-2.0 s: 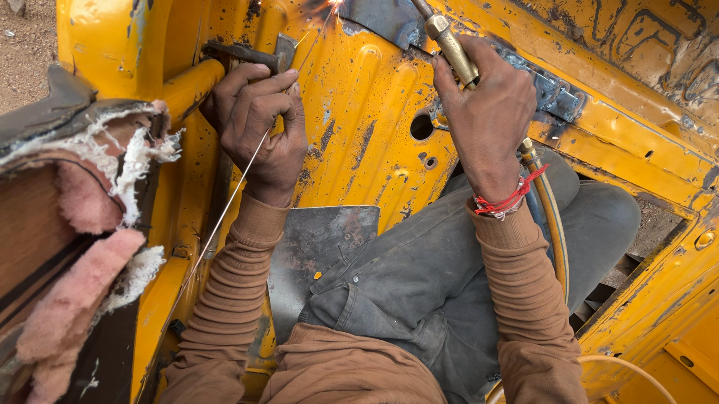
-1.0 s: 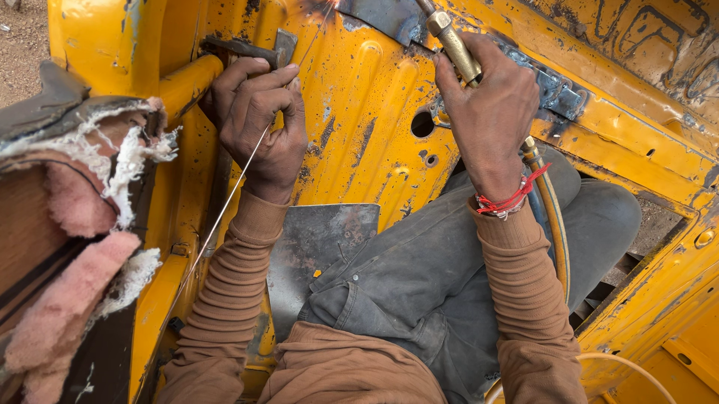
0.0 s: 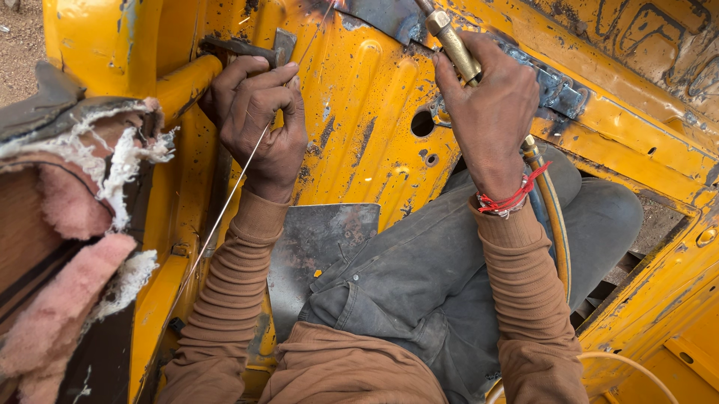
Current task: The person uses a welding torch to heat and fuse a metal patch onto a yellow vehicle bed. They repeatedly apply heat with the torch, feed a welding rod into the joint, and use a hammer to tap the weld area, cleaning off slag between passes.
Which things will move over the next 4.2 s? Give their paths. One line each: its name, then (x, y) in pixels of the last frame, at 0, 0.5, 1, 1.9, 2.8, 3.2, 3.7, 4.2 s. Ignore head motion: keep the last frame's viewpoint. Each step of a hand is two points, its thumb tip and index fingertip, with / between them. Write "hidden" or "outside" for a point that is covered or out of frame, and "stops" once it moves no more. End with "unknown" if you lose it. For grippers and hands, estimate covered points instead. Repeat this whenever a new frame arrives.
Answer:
thin welding rod: (243, 173) (244, 171) (245, 169) (246, 165) (242, 163) stops

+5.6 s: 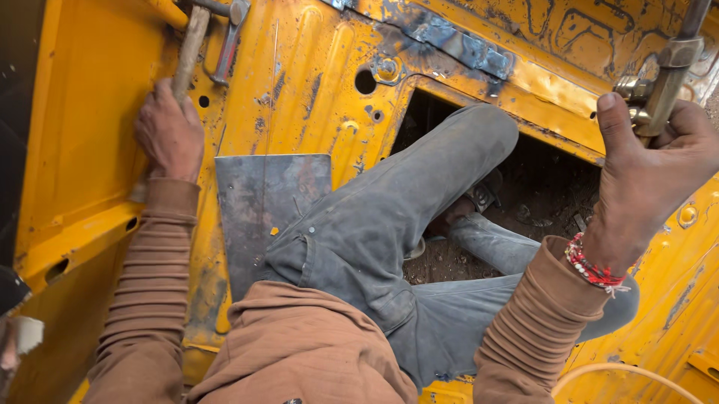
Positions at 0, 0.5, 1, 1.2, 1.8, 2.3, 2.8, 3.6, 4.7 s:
brass welding torch: (665, 90) (689, 98) (709, 98) (703, 94) (694, 97) (695, 101) (704, 89) (708, 91) (718, 90)
wooden-handled hammer: (182, 79) (271, 35) (267, 5) (266, 4) (279, 4) (299, 7) outside outside (218, 87)
left hand: (192, 103)/(174, 88) (266, 63)/(254, 20) (263, 51)/(254, 5) (261, 43)/outside (272, 37)/outside (295, 47)/(287, 1) (301, 46)/(291, 1) (294, 35)/outside (224, 101)/(210, 63)
right hand: (607, 95)/(631, 104) (626, 97)/(650, 104) (643, 94)/(669, 103) (636, 89)/(664, 101) (634, 90)/(661, 99) (643, 93)/(663, 105) (646, 86)/(665, 100) (653, 84)/(673, 98) (662, 82)/(681, 98)

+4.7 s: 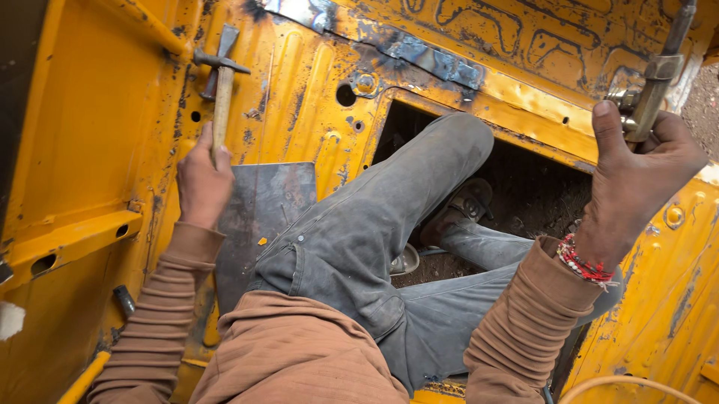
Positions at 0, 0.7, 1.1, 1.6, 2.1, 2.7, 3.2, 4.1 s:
brass welding torch: (648, 103) (598, 91) (566, 71) (482, 73) (373, 78) (375, 84) stops
thin welding rod: (265, 140) (265, 140) (265, 140) (265, 140) (245, 138) (221, 136) (180, 98) (203, 113)
wooden-handled hammer: (219, 129) (215, 177) stops
left hand: (225, 141)/(213, 109) (381, 337)/(379, 330) (389, 336)/(405, 307) (289, 181)/(270, 158) (281, 164)/(273, 161) (260, 93)/(260, 82) (230, 83)/(227, 82) (260, 89)/(255, 97)
right hand: (600, 99)/(621, 112) (560, 103)/(575, 105) (537, 78)/(549, 89) (459, 75)/(480, 61) (370, 87)/(380, 64) (371, 89)/(383, 79) stops

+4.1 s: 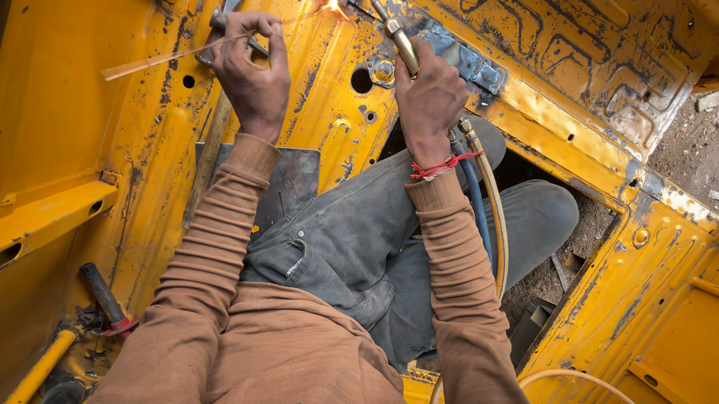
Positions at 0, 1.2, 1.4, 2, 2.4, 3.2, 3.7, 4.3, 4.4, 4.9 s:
thin welding rod: (208, 46) (216, 60) (217, 62) (216, 65) (216, 63) (217, 65) (218, 63) (215, 64) stops
left hand: (276, 25)/(270, 35) (270, 33)/(263, 46) (272, 34)/(264, 48) (270, 39)/(265, 52) (266, 39)/(260, 53) stops

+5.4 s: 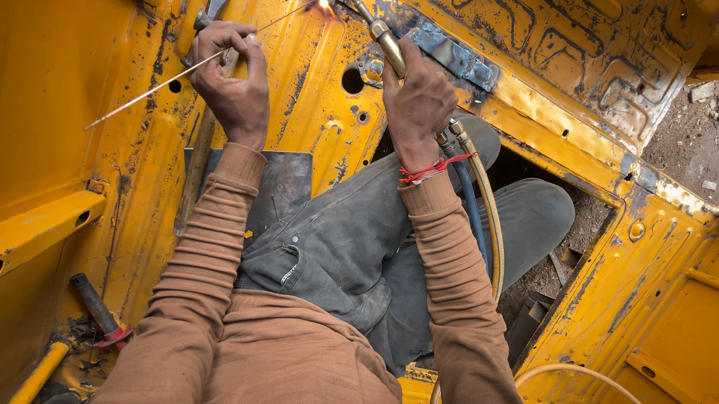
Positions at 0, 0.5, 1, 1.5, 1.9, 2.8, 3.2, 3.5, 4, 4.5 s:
thin welding rod: (200, 64) (200, 63) (202, 63) (204, 64) (208, 64) (204, 67) stops
left hand: (250, 36)/(245, 49) (253, 34)/(248, 49) (255, 34)/(251, 50) (256, 36)/(251, 49) (259, 36)/(255, 50) (258, 37)/(255, 51) (258, 38)/(255, 52) stops

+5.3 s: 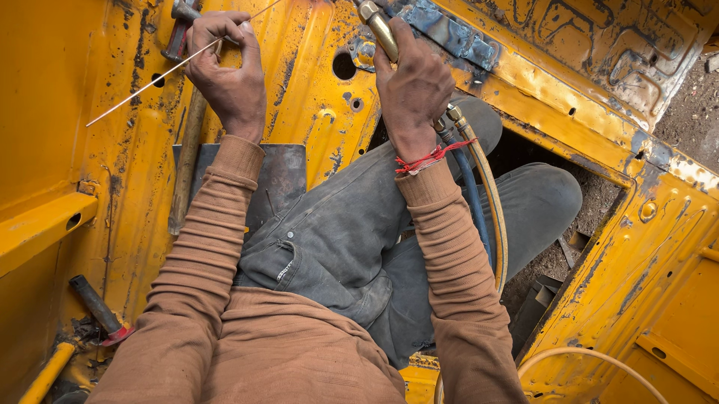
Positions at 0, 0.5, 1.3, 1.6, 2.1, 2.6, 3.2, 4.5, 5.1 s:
brass welding torch: (383, 34) (382, 35) (383, 37) (383, 36) (382, 37) (382, 37) (401, 31) (297, 86) (306, 89)
thin welding rod: (188, 61) (189, 62) (177, 62) (181, 63) (187, 67) (190, 69) (187, 73) (142, 135) (125, 118)
left hand: (246, 23)/(241, 40) (246, 25)/(242, 40) (231, 29)/(222, 43) (233, 33)/(226, 43) (238, 35)/(232, 48) (239, 37)/(232, 47) (239, 43)/(229, 53) (234, 61)/(215, 61) (200, 52)/(184, 50)
right hand: (379, 43)/(395, 26) (377, 44)/(394, 27) (379, 46)/(393, 30) (378, 47)/(392, 29) (379, 47)/(394, 26) (379, 49)/(394, 26) (384, 40)/(404, 14) (315, 150)/(321, 153) (323, 148)/(329, 152)

